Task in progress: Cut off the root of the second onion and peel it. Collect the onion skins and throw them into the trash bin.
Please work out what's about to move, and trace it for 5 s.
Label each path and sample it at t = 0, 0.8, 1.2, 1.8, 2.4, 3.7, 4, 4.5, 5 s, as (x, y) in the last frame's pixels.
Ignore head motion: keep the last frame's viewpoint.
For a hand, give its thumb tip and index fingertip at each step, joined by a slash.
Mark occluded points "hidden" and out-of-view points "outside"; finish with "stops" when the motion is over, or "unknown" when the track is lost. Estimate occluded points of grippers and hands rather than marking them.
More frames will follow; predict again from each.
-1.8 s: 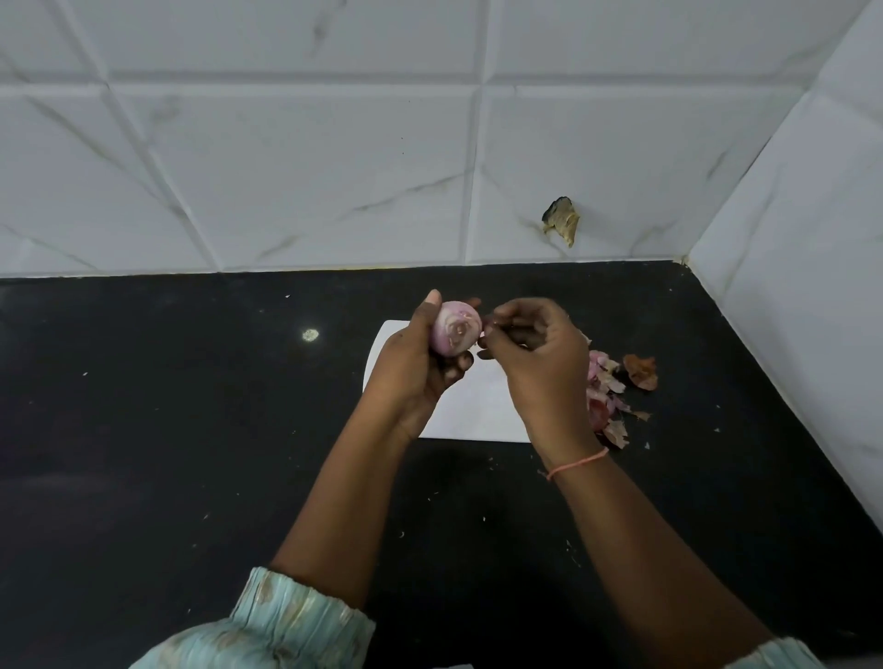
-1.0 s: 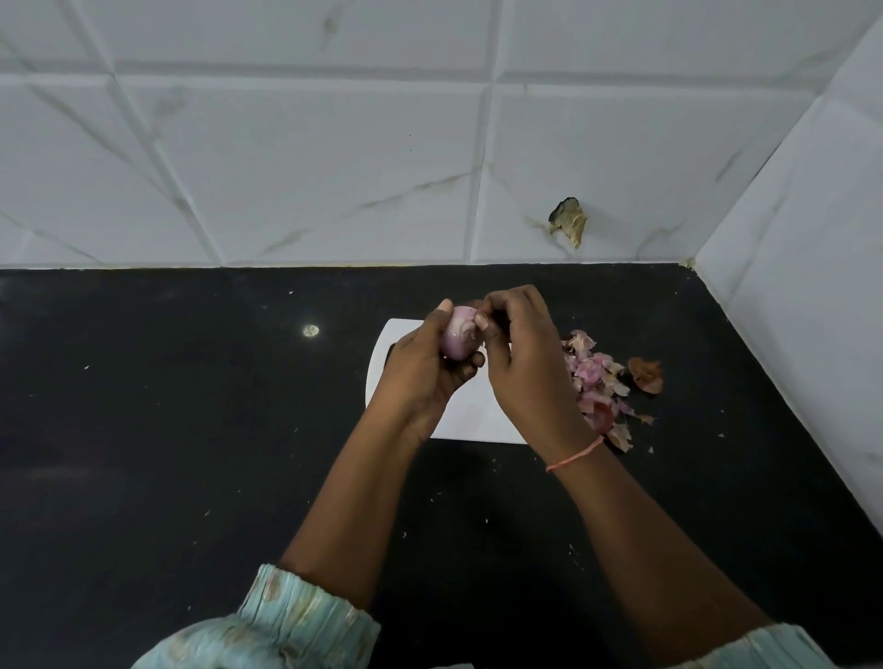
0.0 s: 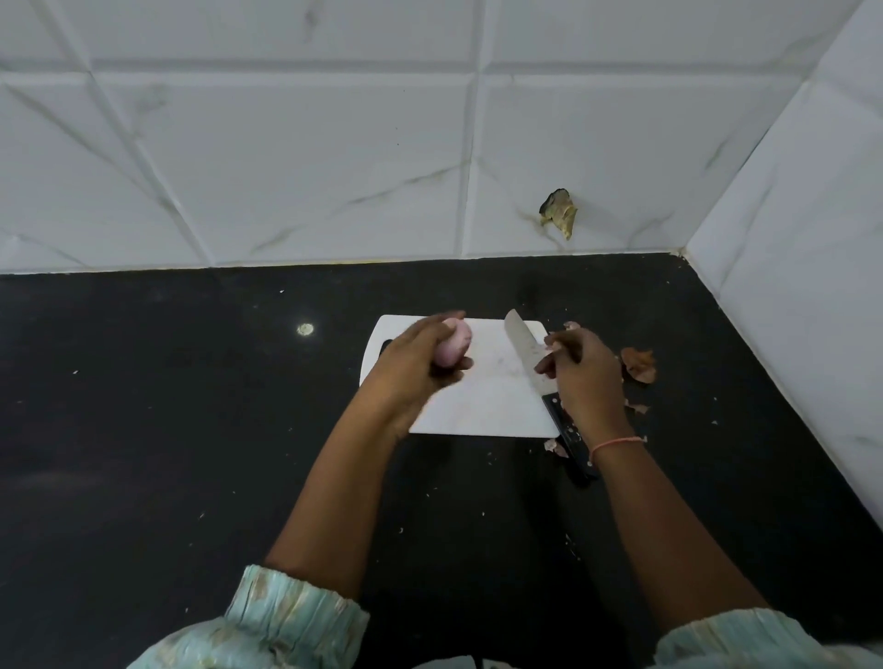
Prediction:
pale pink peeled onion: (451, 342) (424, 388) stops
black-handled kitchen knife: (545, 389) (555, 372) (614, 349) (510, 396) (498, 389) (514, 410) (514, 410) (522, 386) (503, 383)
left hand: (446, 324)/(462, 316) (448, 389)/(416, 371) (444, 385)/(416, 367) (450, 391)/(419, 366) (445, 386)/(417, 365) (445, 387)/(415, 365) (446, 390)/(412, 358) (565, 426)/(575, 391) (536, 428)/(538, 423)
right hand: (556, 344)/(543, 347) (570, 410)/(579, 383) (602, 390)/(634, 353) (505, 410)/(511, 378) (489, 414)/(495, 382) (456, 522)/(471, 460) (520, 508)/(540, 454) (491, 503)/(491, 462) (607, 470)/(613, 426)

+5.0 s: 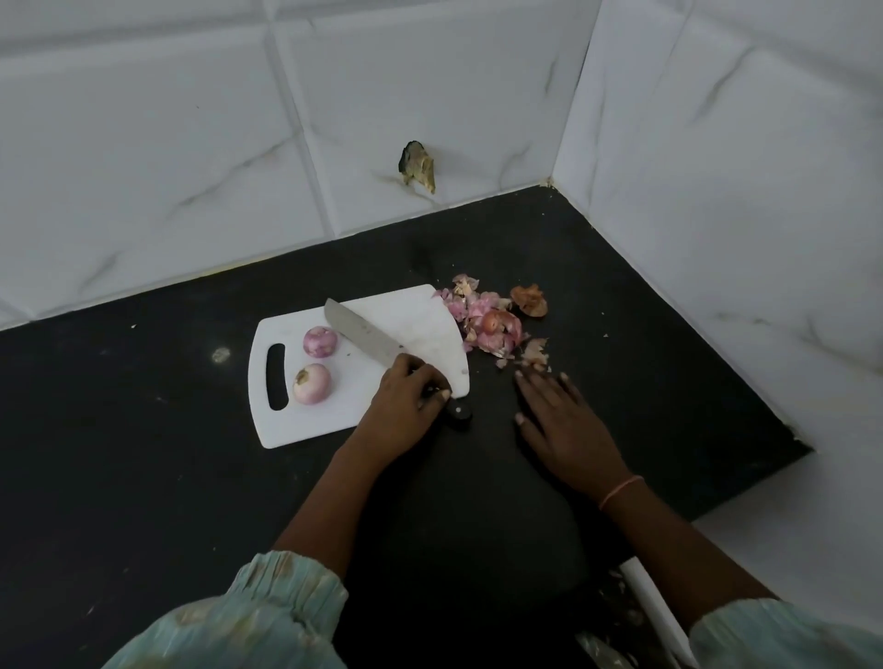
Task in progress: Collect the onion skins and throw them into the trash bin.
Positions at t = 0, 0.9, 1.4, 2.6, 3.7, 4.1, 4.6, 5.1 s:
pile of pink onion skins: (488, 321) (508, 302) (528, 317) outside outside outside hidden hidden
small bunch of onion skin scraps: hidden hidden (468, 303) (468, 303) (468, 303) (468, 303) (468, 303) (446, 299)
left hand: (445, 393)/(447, 387) (491, 300)/(499, 283) (493, 289)/(523, 287) outside (794, 630)/(811, 627) (505, 394)/(479, 359) (461, 337)/(425, 304) (448, 328)/(413, 298)
right hand: (518, 412)/(517, 368) (515, 315)/(511, 294) (574, 307)/(551, 290) outside outside/(855, 664) (550, 465)/(603, 423) (483, 341)/(542, 285) (442, 316)/(425, 285)

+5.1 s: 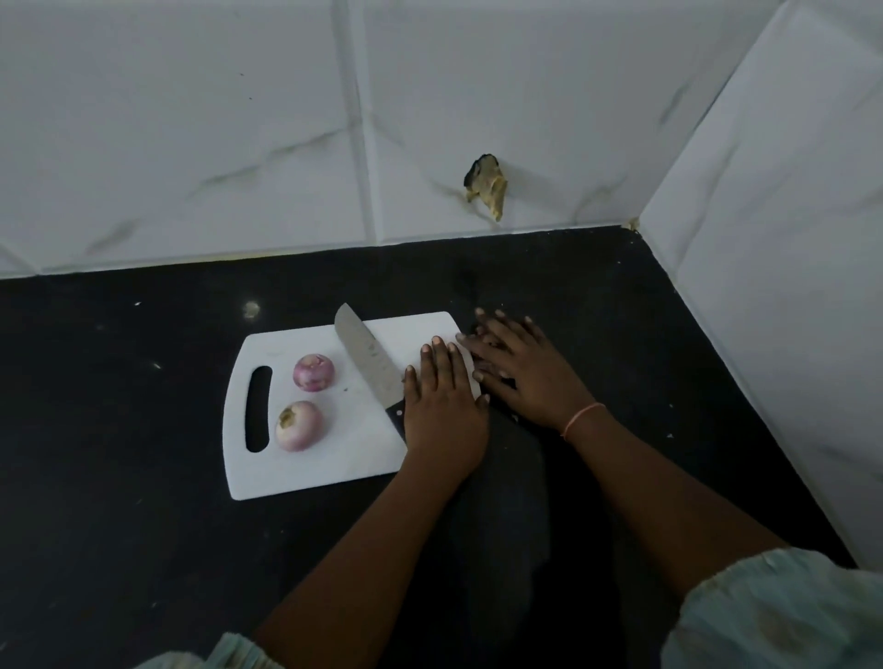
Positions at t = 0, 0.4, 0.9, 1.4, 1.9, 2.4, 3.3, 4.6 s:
small bunch of onion skin scraps: (486, 345) (516, 360) (517, 358) (488, 350) (530, 383) (581, 548) outside outside
left hand: (481, 385)/(448, 339) (484, 388)/(448, 338) (502, 374)/(495, 313) (480, 375)/(470, 330) (532, 410)/(520, 375) (534, 449)/(529, 415) outside outside
right hand: (477, 369)/(465, 326) (551, 367)/(552, 343) (498, 394)/(540, 347) (490, 368)/(487, 342) (529, 399)/(527, 374) (552, 463)/(543, 442) outside outside

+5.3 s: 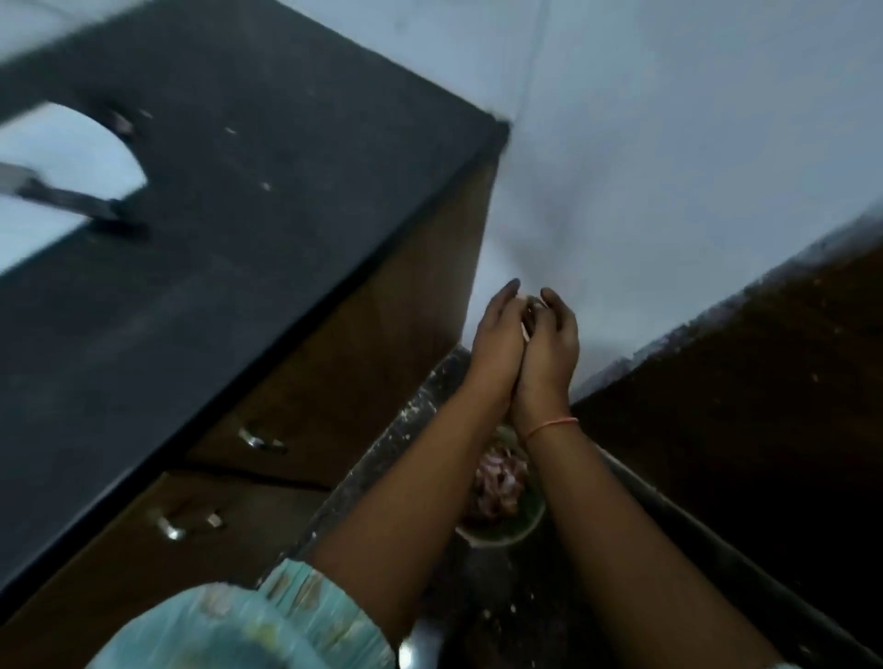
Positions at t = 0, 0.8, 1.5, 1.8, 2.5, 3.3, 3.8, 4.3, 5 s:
left hand: (520, 303)/(523, 286) (127, 131)/(79, 104) (120, 130)/(87, 113) (124, 141)/(93, 116) (199, 152)/(214, 136) (508, 427)/(510, 410) (513, 480)/(510, 464) (525, 456)/(517, 472) (521, 461)/(518, 460)
right hand: (535, 313)/(537, 296) (144, 137)/(129, 101) (144, 126)/(148, 107) (164, 165)/(137, 137) (231, 160)/(235, 171) (524, 425)/(519, 420) (546, 467)/(546, 461) (541, 465)/(542, 460) (532, 460)/(539, 455)

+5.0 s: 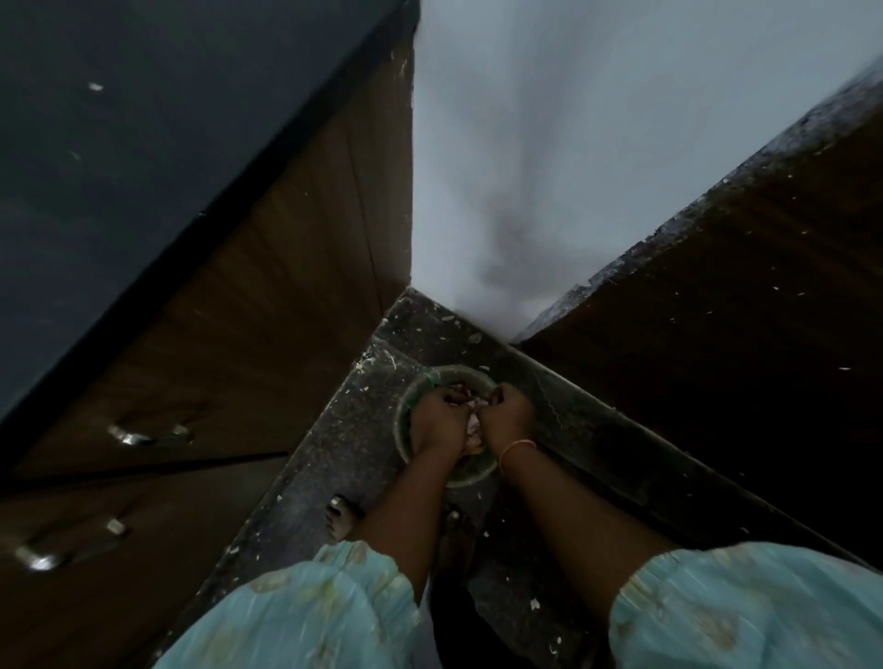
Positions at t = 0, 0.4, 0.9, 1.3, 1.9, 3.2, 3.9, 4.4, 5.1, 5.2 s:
left hand: (470, 404)/(467, 402) (377, 204)/(382, 206) outside outside outside outside outside outside outside outside
right hand: (481, 401)/(487, 396) (414, 238)/(421, 245) outside outside outside outside outside outside outside outside

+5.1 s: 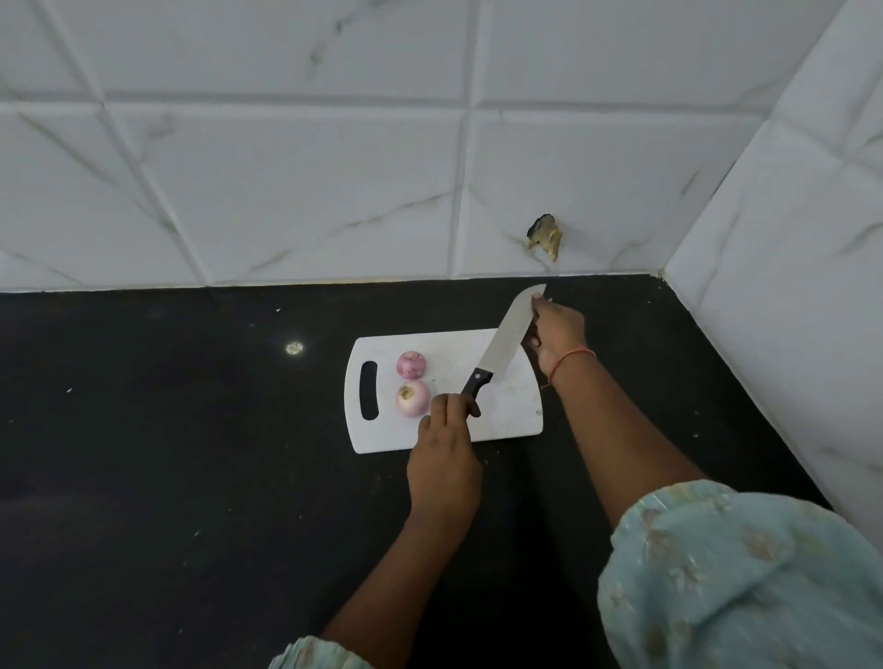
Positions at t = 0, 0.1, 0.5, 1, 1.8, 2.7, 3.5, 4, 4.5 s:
black-handled kitchen knife: (488, 367) (483, 370) (458, 383) (455, 394) (453, 406) hidden hidden hidden hidden
left hand: (454, 445)/(474, 409) (444, 451)/(469, 414) (462, 452)/(464, 407) (491, 456)/(466, 418) (551, 509)/(543, 466) outside outside outside outside
right hand: (530, 299)/(528, 310) (553, 290)/(547, 294) (529, 333)/(517, 324) (561, 346)/(524, 366) (620, 552)/(634, 551) outside outside outside outside

